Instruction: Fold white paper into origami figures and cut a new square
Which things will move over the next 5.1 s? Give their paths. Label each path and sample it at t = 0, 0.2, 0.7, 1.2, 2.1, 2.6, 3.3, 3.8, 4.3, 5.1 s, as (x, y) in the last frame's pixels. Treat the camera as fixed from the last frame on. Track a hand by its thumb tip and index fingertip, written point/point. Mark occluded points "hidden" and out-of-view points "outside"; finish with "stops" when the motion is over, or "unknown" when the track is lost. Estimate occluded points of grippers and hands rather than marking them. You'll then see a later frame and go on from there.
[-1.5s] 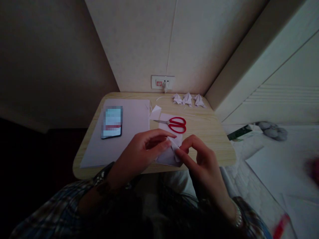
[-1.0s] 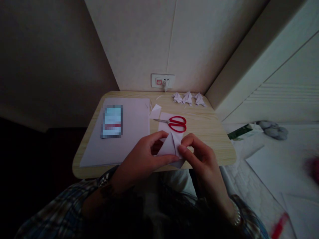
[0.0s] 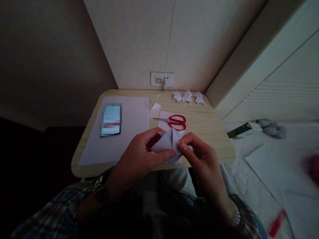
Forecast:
left hand: (176, 153)/(172, 142) (174, 151)/(170, 141) (174, 150)/(169, 141) (176, 151)/(168, 136) (162, 146)/(169, 137) (160, 153)/(164, 150) (155, 156)/(166, 156) (157, 160)/(167, 157) (160, 159)/(168, 158) (159, 161)/(167, 159)
right hand: (178, 143)/(179, 151) (180, 144)/(179, 151) (173, 145)/(179, 154) (172, 143)/(178, 139) (172, 145)/(174, 143) (176, 147)/(171, 143) (171, 145)/(170, 148) (169, 145)/(170, 146) (169, 146)/(169, 146) (167, 144)/(170, 145)

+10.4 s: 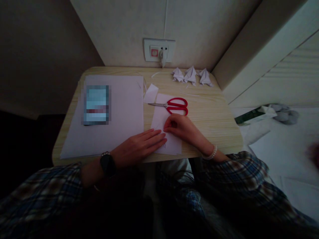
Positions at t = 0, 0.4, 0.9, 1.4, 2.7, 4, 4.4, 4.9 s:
folded white origami paper: (161, 135) (161, 136) (161, 135) (162, 133) (161, 135) (166, 134) (163, 122) (160, 149)
left hand: (153, 147)/(165, 141) (151, 145)/(165, 141) (152, 145)/(166, 141) (152, 146)/(166, 141) (152, 145)/(164, 140) (163, 138)/(162, 133) (170, 126)/(160, 120) (172, 152)/(159, 143)
right hand: (167, 129)/(166, 130) (166, 129)/(166, 130) (167, 127)/(169, 127) (168, 126)/(170, 127) (165, 139)/(167, 140) (168, 141)/(170, 135) (170, 123)/(174, 128) (166, 133)/(175, 146)

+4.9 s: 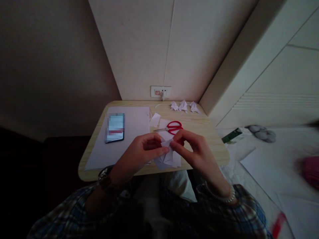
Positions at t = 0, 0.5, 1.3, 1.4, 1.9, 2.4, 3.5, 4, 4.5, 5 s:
left hand: (173, 151)/(166, 148) (174, 152)/(162, 152) (168, 147)/(158, 144) (169, 148)/(158, 146) (167, 143)/(165, 144) (169, 147)/(165, 148) (166, 140)/(164, 144) (166, 140)/(166, 143) (164, 137)/(164, 140) (166, 138)/(163, 142)
right hand: (170, 142)/(175, 149) (167, 145)/(172, 148) (163, 152)/(172, 155) (162, 153)/(171, 154) (164, 156)/(172, 158) (164, 157)/(172, 159) (165, 155)/(174, 158) (164, 156)/(171, 158) (164, 153)/(172, 156) (163, 153)/(172, 156)

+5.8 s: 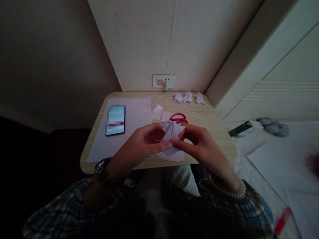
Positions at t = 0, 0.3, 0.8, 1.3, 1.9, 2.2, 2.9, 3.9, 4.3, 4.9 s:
folded white origami paper: (172, 136) (172, 136) (170, 125) (163, 108) (159, 108) (160, 108) (161, 109) (157, 110) (156, 107) (154, 106)
left hand: (175, 145)/(171, 134) (176, 145)/(167, 133) (174, 132)/(167, 125) (165, 110)/(159, 111) (159, 113)/(154, 112) (159, 112)/(156, 113) (159, 112)/(155, 115) (160, 112)/(156, 114) (157, 108)/(155, 111) (156, 108)/(157, 107)
right hand: (167, 141)/(176, 144) (167, 140)/(174, 142) (165, 127)/(173, 131) (160, 107)/(166, 113) (157, 108)/(162, 112) (157, 110)/(163, 113) (159, 108)/(166, 114) (159, 110)/(162, 116) (162, 113)/(161, 108) (160, 113)/(158, 112)

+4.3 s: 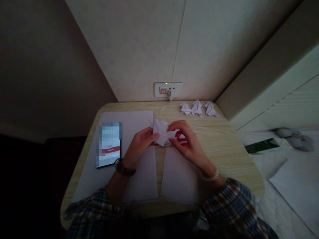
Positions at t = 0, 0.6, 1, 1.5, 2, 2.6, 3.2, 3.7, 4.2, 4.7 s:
folded white origami paper: (160, 131) (159, 129) (162, 134) (163, 139) (166, 137) (162, 140) stops
left hand: (163, 134)/(160, 135) (162, 133)/(162, 130) (164, 138)/(161, 131) (167, 145)/(161, 140) (170, 145)/(166, 141) (170, 143)/(163, 135) (168, 139)/(162, 134) (168, 144)/(165, 136) (170, 145)/(167, 137) (170, 145)/(167, 139)
right hand: (170, 139)/(167, 133) (166, 141)/(165, 138) (166, 137)/(168, 137) (168, 138)/(168, 131) (170, 135)/(173, 129) (166, 138)/(166, 138) (168, 138)/(169, 140) (167, 136)/(164, 137) (169, 135)/(165, 138) (168, 134)/(171, 132)

